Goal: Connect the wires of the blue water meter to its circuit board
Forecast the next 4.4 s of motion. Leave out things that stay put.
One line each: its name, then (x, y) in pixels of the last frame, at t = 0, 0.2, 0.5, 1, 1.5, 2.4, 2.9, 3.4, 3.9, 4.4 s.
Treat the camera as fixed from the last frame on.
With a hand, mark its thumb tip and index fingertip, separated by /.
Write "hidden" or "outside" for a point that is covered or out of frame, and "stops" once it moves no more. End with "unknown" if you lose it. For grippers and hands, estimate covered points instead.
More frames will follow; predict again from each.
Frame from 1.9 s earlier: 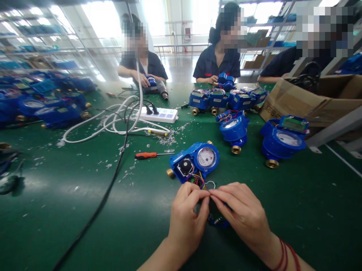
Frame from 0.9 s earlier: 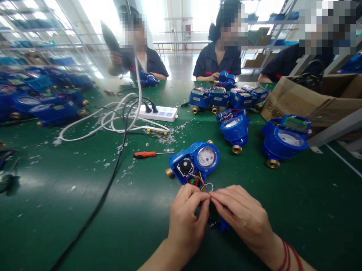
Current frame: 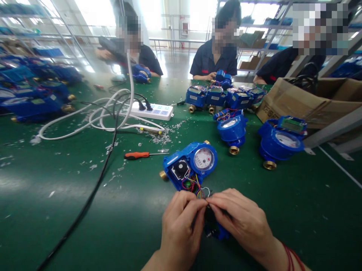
left hand: (200, 208)/(208, 205) (202, 211)/(209, 209) (202, 208)/(207, 207) (200, 206)/(206, 207) (202, 207)/(207, 206) (202, 204)/(205, 208) (203, 206)/(203, 213) (205, 210)/(212, 203) (205, 209)/(213, 206) (205, 209)/(211, 208)
right hand: (213, 206)/(207, 204) (215, 207)/(209, 207) (225, 193)/(222, 197) (209, 201)/(207, 201) (209, 201)/(208, 207) (209, 203)/(207, 207) (211, 201)/(204, 202) (212, 207)/(205, 206) (213, 208)/(208, 211) (213, 209)/(208, 212)

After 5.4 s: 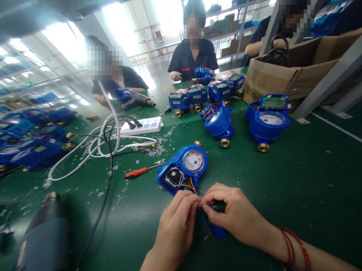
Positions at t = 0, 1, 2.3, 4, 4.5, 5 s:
bunch of coloured meter wires: (193, 190) (193, 190) (191, 192) hidden hidden (186, 192)

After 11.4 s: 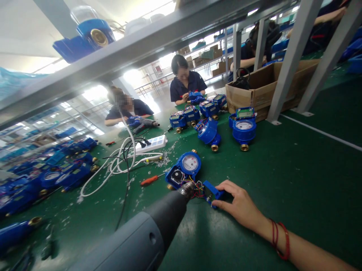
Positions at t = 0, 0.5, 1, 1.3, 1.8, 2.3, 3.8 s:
dark grey heat gun: hidden (100, 231) (111, 221) (114, 220) stops
circuit board in blue cover: (212, 194) (213, 195) (210, 196) (210, 196) (210, 186) (206, 187) (205, 188)
right hand: (214, 201)/(215, 193) (214, 199)/(215, 194) (213, 197)/(213, 194) (214, 199)/(214, 194) (213, 190)/(208, 178) (197, 189)/(196, 189) (196, 190)/(194, 189)

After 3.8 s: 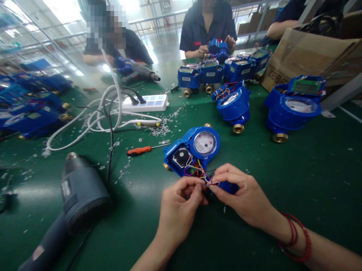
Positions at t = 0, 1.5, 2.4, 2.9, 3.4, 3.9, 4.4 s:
circuit board in blue cover: (226, 188) (224, 197) (226, 196) (227, 193) (228, 192) stops
left hand: (202, 184)/(204, 185) (204, 195)/(210, 194) (205, 196)/(209, 195) (203, 192)/(205, 195) (202, 193)/(204, 191) (201, 194)/(214, 182) (201, 193)/(207, 190)
right hand: (213, 188)/(210, 186) (214, 191)/(211, 191) (216, 188)/(212, 190) (232, 163)/(231, 170) (216, 191)/(214, 188) (216, 191)/(212, 191) (216, 188)/(214, 191)

